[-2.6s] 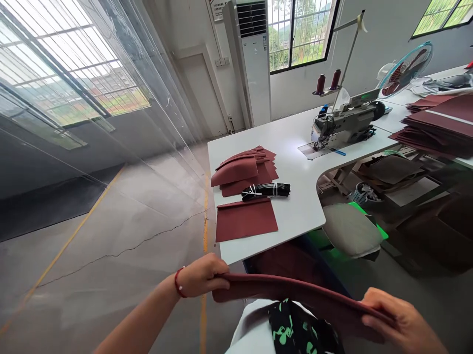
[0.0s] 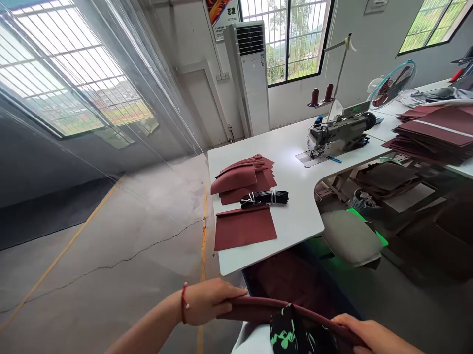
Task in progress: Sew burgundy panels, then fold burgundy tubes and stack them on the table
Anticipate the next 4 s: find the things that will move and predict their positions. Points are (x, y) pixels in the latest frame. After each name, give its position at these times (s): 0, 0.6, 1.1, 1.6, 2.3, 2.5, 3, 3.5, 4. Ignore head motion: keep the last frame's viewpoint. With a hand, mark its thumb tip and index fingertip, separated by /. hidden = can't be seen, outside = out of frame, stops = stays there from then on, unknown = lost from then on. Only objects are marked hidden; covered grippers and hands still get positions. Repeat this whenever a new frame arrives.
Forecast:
burgundy fabric panel: (285, 313) (261, 344) (277, 304) (234, 184) (237, 184) (247, 185) stops
burgundy fabric panel: (245, 227) (245, 227) (245, 227) (245, 227) (245, 227) (245, 227) (245, 227) (250, 241) (251, 252)
left hand: (236, 308)/(244, 309) outside/(253, 343) (263, 311)/(260, 296) (226, 172)/(224, 172) (233, 175)/(234, 168) (244, 176)/(246, 167) (251, 187)/(253, 185) (255, 218)/(256, 216) (256, 229)/(259, 227)

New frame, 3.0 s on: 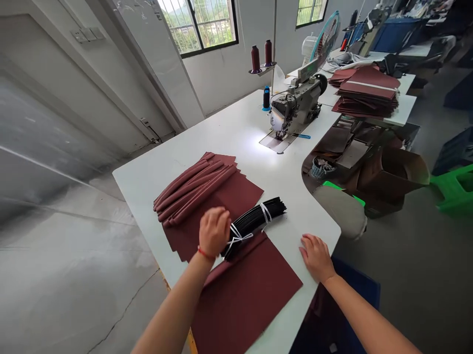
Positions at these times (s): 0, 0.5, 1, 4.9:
burgundy fabric panel: (244, 295) (265, 311) (279, 335) hidden
left hand: (231, 220)/(230, 214) (254, 261)/(253, 256) (265, 282)/(268, 274) unknown
right hand: (301, 243)/(299, 236) (288, 218)/(287, 212) (317, 225)/(315, 224) unknown

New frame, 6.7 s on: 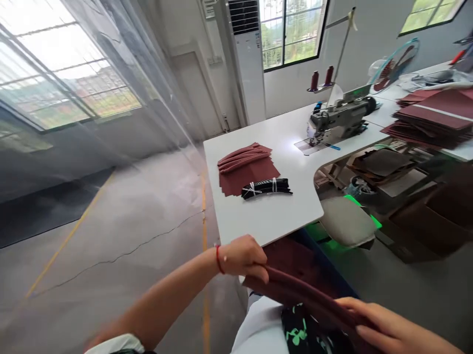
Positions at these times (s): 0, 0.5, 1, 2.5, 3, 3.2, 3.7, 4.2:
burgundy fabric panel: (307, 300) (299, 292) (294, 287) hidden hidden hidden hidden hidden
bunch of burgundy panels: hidden hidden hidden (295, 250) (295, 256) (285, 260) (278, 264) (275, 273)
bunch of burgundy panels: hidden hidden hidden (312, 285) (318, 295) (313, 293) (301, 290) (299, 299)
right hand: (356, 325)/(333, 305) outside (317, 294)/(307, 285) (311, 268)/(312, 265) (323, 295)/(320, 296) unknown

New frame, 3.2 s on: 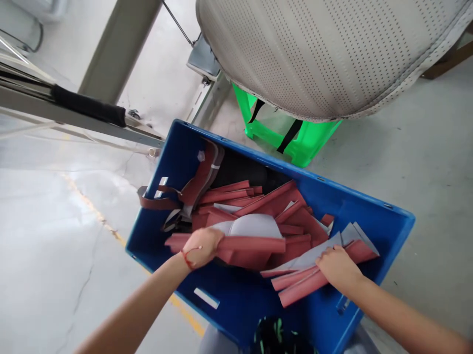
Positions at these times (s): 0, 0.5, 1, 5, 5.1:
bunch of burgundy panels: (233, 244) (235, 240) (233, 263) hidden hidden
bunch of burgundy panels: (307, 261) (284, 269) (288, 280) hidden hidden
left hand: (221, 250)/(221, 248) (237, 236)/(239, 218) (230, 258)/(234, 257) unknown

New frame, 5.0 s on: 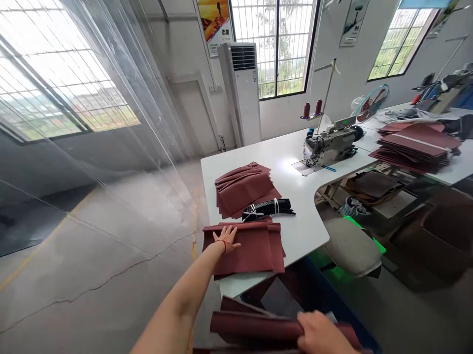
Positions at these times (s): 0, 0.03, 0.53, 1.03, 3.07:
bunch of burgundy panels: (245, 248) (245, 246) (233, 230) stops
bunch of burgundy panels: (281, 329) (277, 323) (245, 259) (246, 243) (258, 254)
burgundy fabric panel: hidden hidden (249, 256) (246, 246) (263, 325)
left hand: (241, 242)/(240, 228) (237, 238)/(236, 226) (244, 253)/(240, 233) (245, 237)/(245, 228) (303, 342)/(297, 334)
right hand: outside/(300, 342) (300, 348)/(297, 334) (253, 234)/(253, 225) (286, 214)/(289, 210) outside

